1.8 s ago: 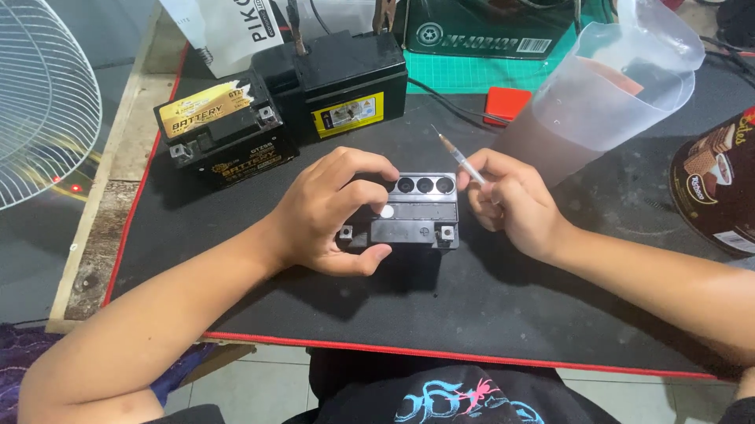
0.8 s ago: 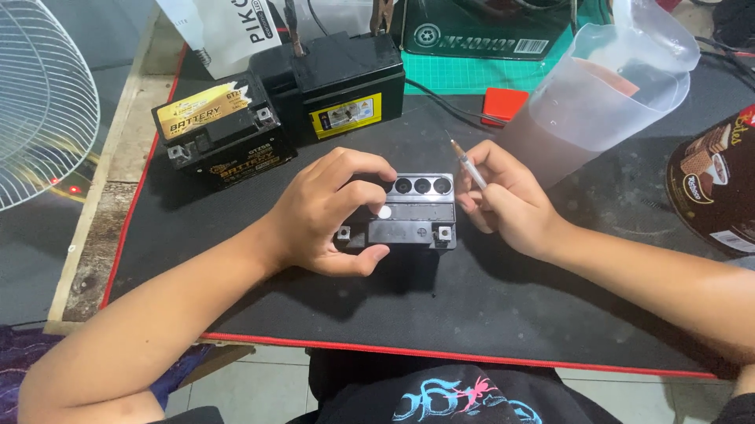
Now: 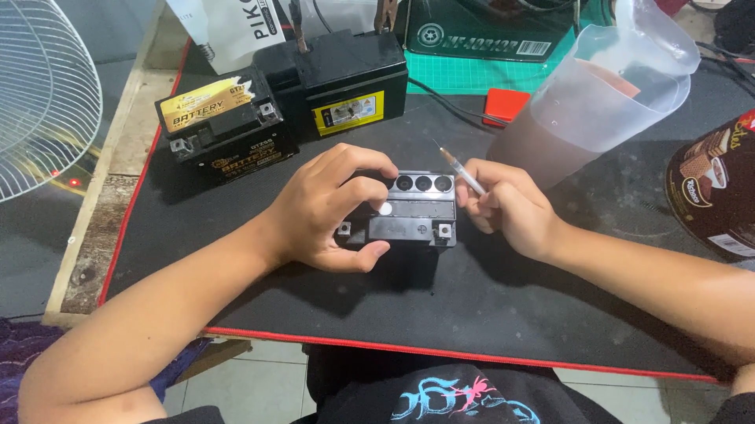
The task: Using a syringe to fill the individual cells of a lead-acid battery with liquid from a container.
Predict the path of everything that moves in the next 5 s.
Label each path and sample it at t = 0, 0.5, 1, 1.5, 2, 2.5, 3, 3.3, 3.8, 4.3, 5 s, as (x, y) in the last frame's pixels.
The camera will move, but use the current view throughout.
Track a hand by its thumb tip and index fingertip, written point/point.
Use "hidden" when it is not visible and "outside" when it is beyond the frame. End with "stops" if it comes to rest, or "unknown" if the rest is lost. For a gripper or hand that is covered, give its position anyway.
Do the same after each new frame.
thin clear syringe with needle: (470, 180) (498, 207) (507, 229) (497, 228) (498, 228) (501, 229) (501, 228) (501, 227) (512, 228) (556, 227) (509, 223)
right hand: (479, 198)/(463, 206) (499, 202)/(489, 227) (506, 237)/(511, 247) (495, 237)/(507, 245) (497, 237)/(506, 244) (499, 238)/(510, 247) (499, 237)/(510, 246) (499, 234)/(511, 245) (514, 243)/(534, 247) (581, 236)/(532, 218) (522, 232)/(483, 226)

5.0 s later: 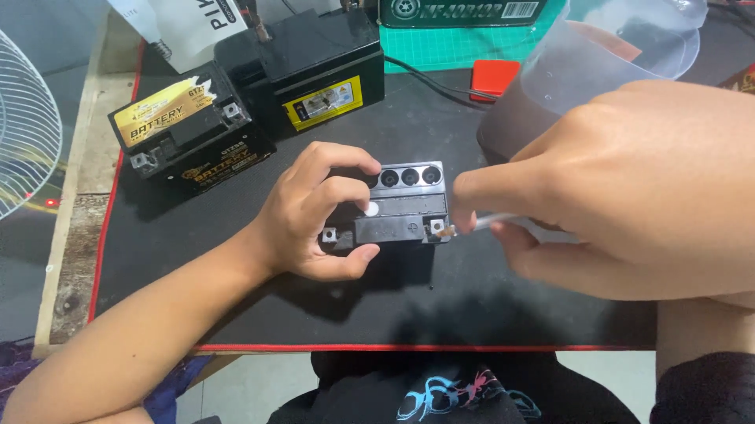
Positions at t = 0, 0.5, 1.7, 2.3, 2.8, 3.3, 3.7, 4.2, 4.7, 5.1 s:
thin clear syringe with needle: (501, 217) (481, 208) (474, 211) (493, 206) (469, 209) (467, 210) (467, 209) (473, 226) (483, 244) (489, 259)
right hand: (516, 226)/(474, 221) (502, 214)/(483, 211) (507, 213)/(488, 217) (515, 234)/(464, 219) (459, 235)/(440, 230) (455, 231)/(434, 225) (461, 227)/(434, 225) (478, 244)/(442, 241) (483, 264)/(433, 245) (497, 268)/(443, 257)

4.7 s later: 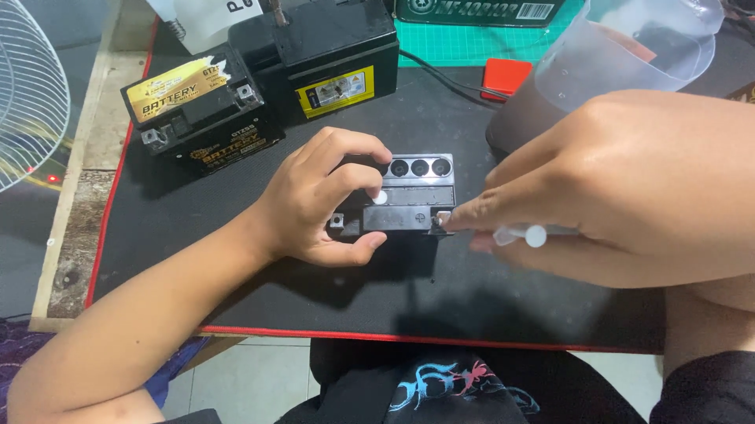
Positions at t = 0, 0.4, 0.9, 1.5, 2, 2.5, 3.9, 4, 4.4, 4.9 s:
thin clear syringe with needle: (495, 234) (500, 250) (496, 246) (498, 257) (500, 260) (503, 253) (498, 257) (507, 266) (505, 261) (495, 239)
right hand: (494, 253)/(445, 234) (508, 258)/(453, 247) (500, 257)/(450, 240) (495, 267)/(452, 251) (509, 265)/(457, 256) (511, 257)/(455, 242) (505, 260)/(455, 250) (517, 265)/(457, 261) (515, 265)/(458, 255) (498, 243)/(451, 232)

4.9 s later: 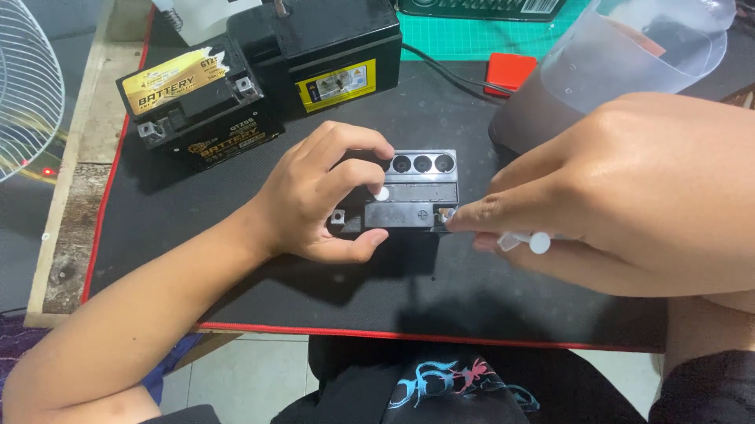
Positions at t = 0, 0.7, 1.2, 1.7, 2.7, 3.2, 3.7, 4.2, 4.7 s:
thin clear syringe with needle: (498, 237) (500, 242) (502, 250) (505, 255) (581, 215) (551, 213) (551, 204) (541, 202) (532, 196)
left hand: (387, 229)/(375, 187) (385, 230)/(374, 188) (387, 228)/(374, 187) (387, 230)/(375, 187) (386, 227)/(377, 187) (397, 226)/(405, 185) stops
right hand: (501, 241)/(453, 229) (506, 245)/(455, 234) (515, 249)/(458, 244) (529, 249)/(457, 250) (523, 241)/(483, 230) (526, 218)/(509, 212) (557, 196)/(525, 203) (546, 194)/(511, 202) (540, 186)/(504, 197)

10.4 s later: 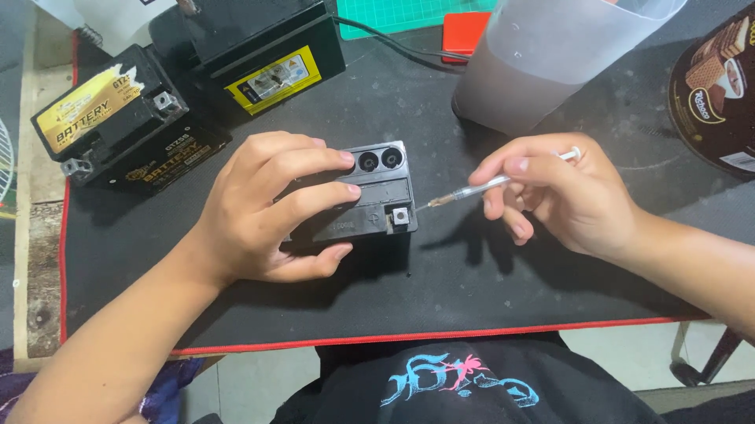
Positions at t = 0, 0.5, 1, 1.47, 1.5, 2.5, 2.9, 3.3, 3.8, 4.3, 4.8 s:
thin clear syringe with needle: (504, 178) (503, 182) (503, 181) (500, 181) (499, 180) (501, 183) (502, 178) (500, 177) (504, 185) (521, 202) (504, 230)
left hand: (351, 239)/(350, 191) (353, 238)/(349, 192) (350, 240)/(349, 192) (351, 239)/(349, 191) (351, 239)/(350, 191) (349, 237)/(347, 193) (352, 239)/(348, 193) (351, 240)/(349, 192) (351, 238)/(349, 194) (348, 241)/(347, 198) (346, 246)/(355, 227)
right hand: (508, 166)/(477, 183) (508, 170)/(475, 188) (506, 168)/(474, 186) (506, 168)/(473, 186) (505, 167)/(470, 184) (505, 169)/(474, 189) (507, 164)/(475, 182) (506, 165)/(472, 181) (507, 170)/(483, 192) (516, 204)/(492, 205) (500, 240)/(470, 231)

